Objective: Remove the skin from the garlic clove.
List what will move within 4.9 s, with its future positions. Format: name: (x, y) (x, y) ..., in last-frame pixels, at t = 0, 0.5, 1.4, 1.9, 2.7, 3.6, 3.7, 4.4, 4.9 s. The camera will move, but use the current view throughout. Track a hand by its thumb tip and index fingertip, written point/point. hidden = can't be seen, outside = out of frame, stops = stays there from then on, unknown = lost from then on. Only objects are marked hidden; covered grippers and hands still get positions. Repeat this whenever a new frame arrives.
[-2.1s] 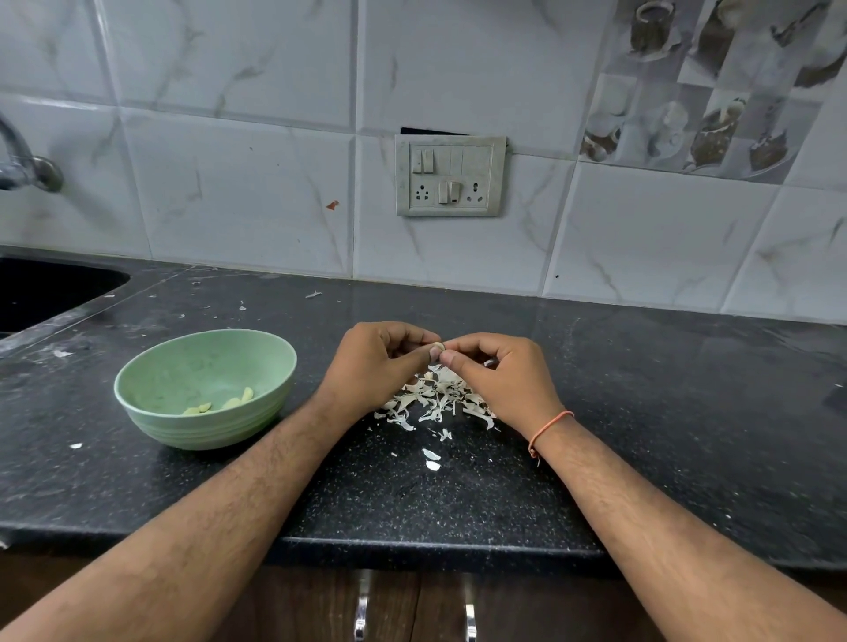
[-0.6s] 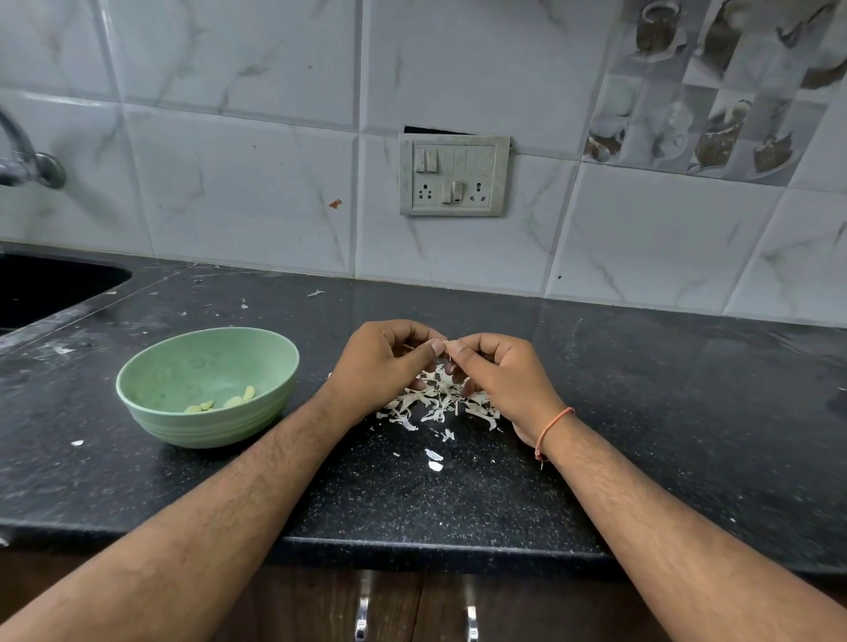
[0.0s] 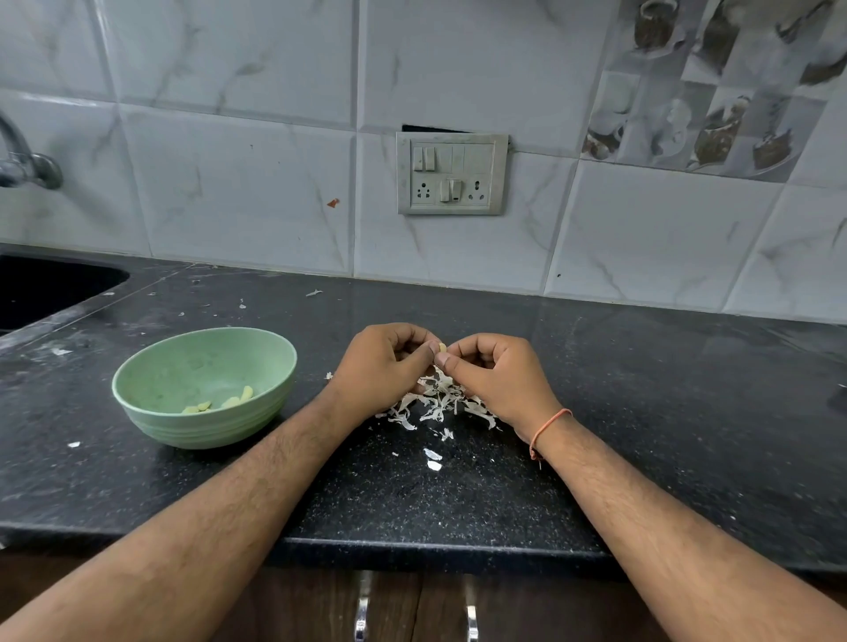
small garlic clove: (441, 347) (454, 339) (443, 352) (438, 346) (429, 330) (437, 316) (421, 306) hidden hidden
left hand: (433, 345)/(438, 350) (435, 364)/(442, 363) (439, 347)/(443, 351) (434, 339)/(439, 344) (420, 327)/(431, 332) (426, 315)/(423, 298) (410, 304)/(408, 283) (238, 348)/(248, 332) (394, 392)/(412, 369)
right hand: (440, 358)/(446, 361) (452, 347)/(453, 350) (443, 360)/(447, 368) (446, 354)/(446, 359) (454, 348)/(454, 356) (444, 325)/(445, 324) (427, 315)/(430, 316) (306, 349)/(301, 352) (452, 393)/(449, 382)

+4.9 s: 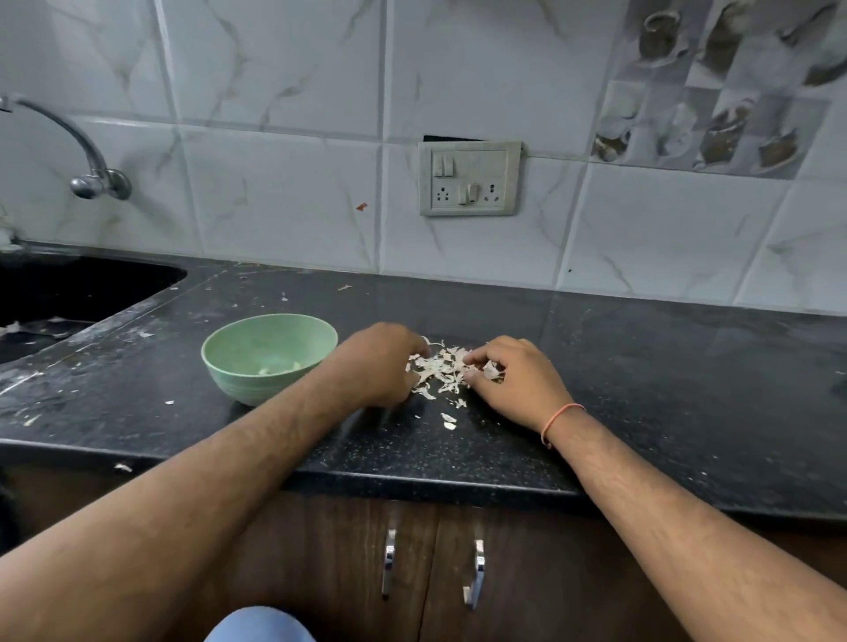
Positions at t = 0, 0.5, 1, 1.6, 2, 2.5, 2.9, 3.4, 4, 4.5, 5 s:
left hand: (416, 368)/(431, 350) (425, 358)/(428, 363) (445, 354)/(450, 354) (441, 348)/(443, 347) (442, 345)/(441, 329) (442, 348)/(444, 326) (442, 350)/(445, 331) (445, 344)/(445, 305) (444, 337)/(443, 331) (442, 344)/(447, 345) (443, 341)/(447, 347)
right hand: (465, 371)/(463, 362) (463, 359)/(451, 351) (448, 347)/(451, 339) (453, 345)/(449, 343) (452, 351)/(449, 346) (451, 354)/(451, 350) (449, 357)/(449, 352) (455, 346)/(452, 342) (458, 339)/(455, 339) (457, 345)/(453, 348) (458, 345)/(454, 349)

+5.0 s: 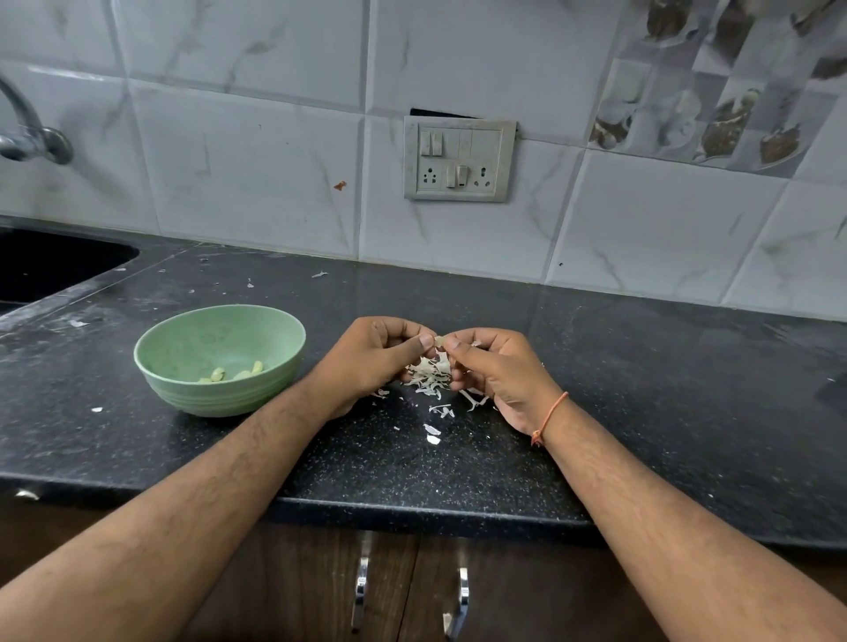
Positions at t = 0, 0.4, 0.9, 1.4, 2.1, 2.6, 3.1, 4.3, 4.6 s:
left hand: (428, 341)/(432, 348) (424, 352)/(430, 323) (426, 327)/(428, 324) (430, 330)/(434, 332) (427, 329)/(429, 344) (426, 340)/(430, 348) (425, 320)/(435, 351) (430, 336)/(420, 338) (434, 343)/(423, 344)
right hand: (445, 346)/(440, 351) (445, 340)/(442, 347) (444, 345)/(442, 338) (453, 340)/(448, 336) (449, 347)/(448, 346) (446, 346)/(441, 344) (455, 337)/(454, 341) (455, 351)/(463, 343) (459, 335)/(464, 338)

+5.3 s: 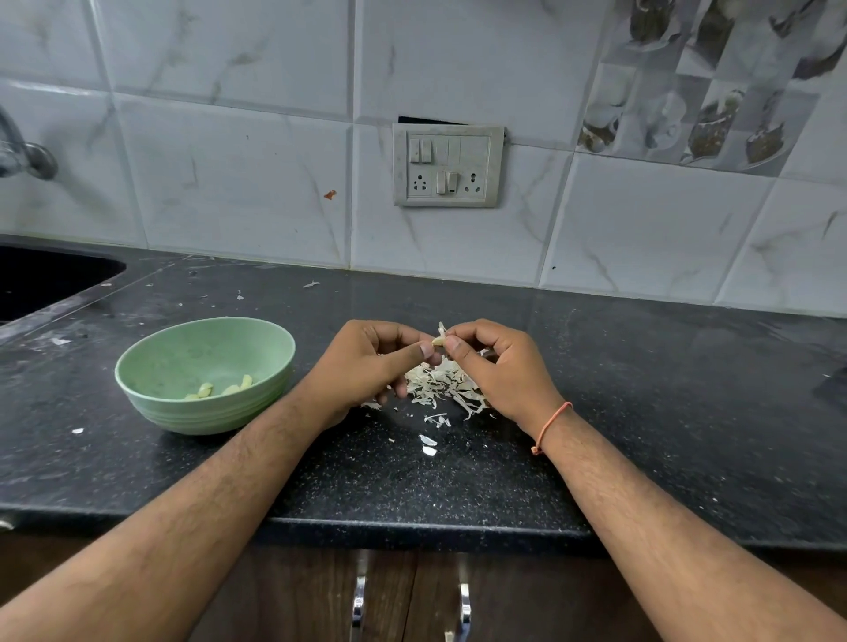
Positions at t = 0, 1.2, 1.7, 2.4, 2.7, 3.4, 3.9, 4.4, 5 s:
slender garlic clove: (438, 342) (434, 350) (432, 344) (427, 336) (430, 338) (437, 339) (438, 331) (431, 324) (439, 328)
left hand: (428, 346)/(433, 349) (424, 356)/(430, 334) (430, 348)/(427, 339) (421, 338)/(418, 335) (426, 340)/(422, 336) (430, 340)/(429, 343) (428, 336)/(430, 337) (421, 324)/(426, 322) (430, 332)/(435, 329)
right hand: (450, 342)/(444, 344) (445, 348)/(441, 357) (434, 355)/(434, 353) (462, 341)/(458, 354) (441, 353)/(450, 337) (448, 333)/(450, 344) (452, 325)/(451, 336) (449, 326)/(449, 335) (448, 332)/(447, 340)

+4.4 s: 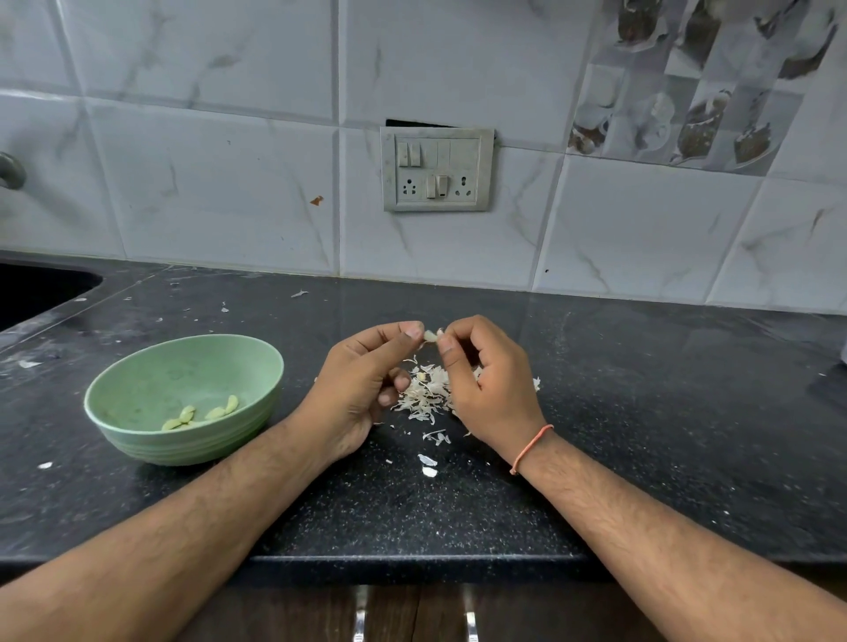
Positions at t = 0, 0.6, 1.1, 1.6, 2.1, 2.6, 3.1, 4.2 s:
slender garlic clove: (427, 336) (436, 340) (412, 334) (414, 344) (423, 356) (424, 358) (422, 349) (429, 341)
left hand: (417, 336)/(422, 334) (427, 345)/(431, 341) (413, 341)/(405, 325) (415, 351)/(410, 329) (422, 366)/(432, 347) (420, 358)/(427, 338) (427, 353)/(422, 359) (425, 346)/(432, 359)
right hand: (446, 338)/(447, 348) (445, 344)/(445, 352) (436, 361)/(446, 380) (441, 386)/(441, 369) (423, 367)/(424, 362) (430, 367)/(427, 356) (432, 363)/(436, 353) (441, 340)/(440, 337)

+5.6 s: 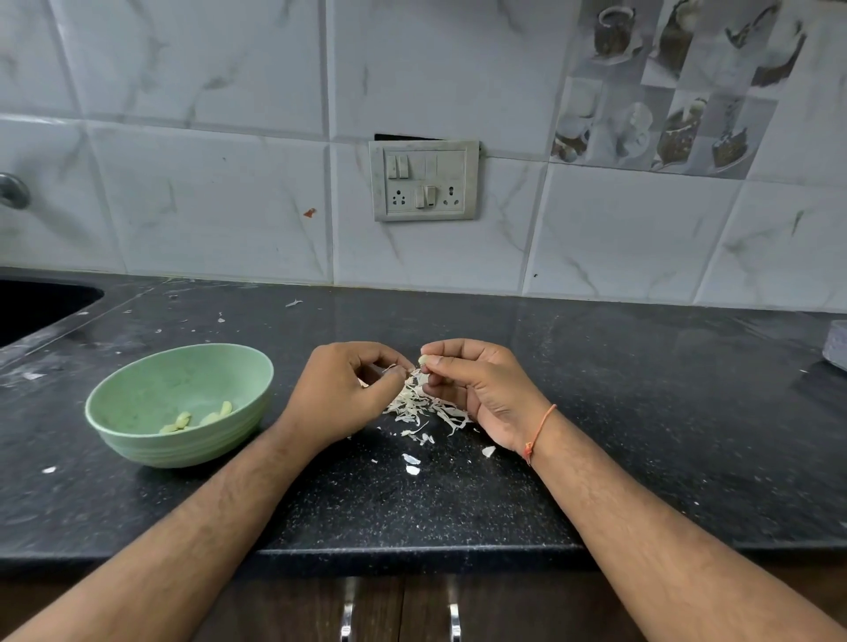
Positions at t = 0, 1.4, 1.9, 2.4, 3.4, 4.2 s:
slender garlic clove: (423, 360) (242, 348) hidden hidden hidden hidden
left hand: (400, 372)/(409, 374) (196, 335)/(206, 336) (321, 329)/(261, 362) (401, 387)/(403, 358) (424, 361)/(432, 358) (434, 360)/(437, 349)
right hand: (429, 365)/(423, 358) (251, 350)/(248, 342) (403, 363)/(393, 352) (442, 393)/(443, 366) (446, 387)/(447, 380) (450, 349)/(453, 350)

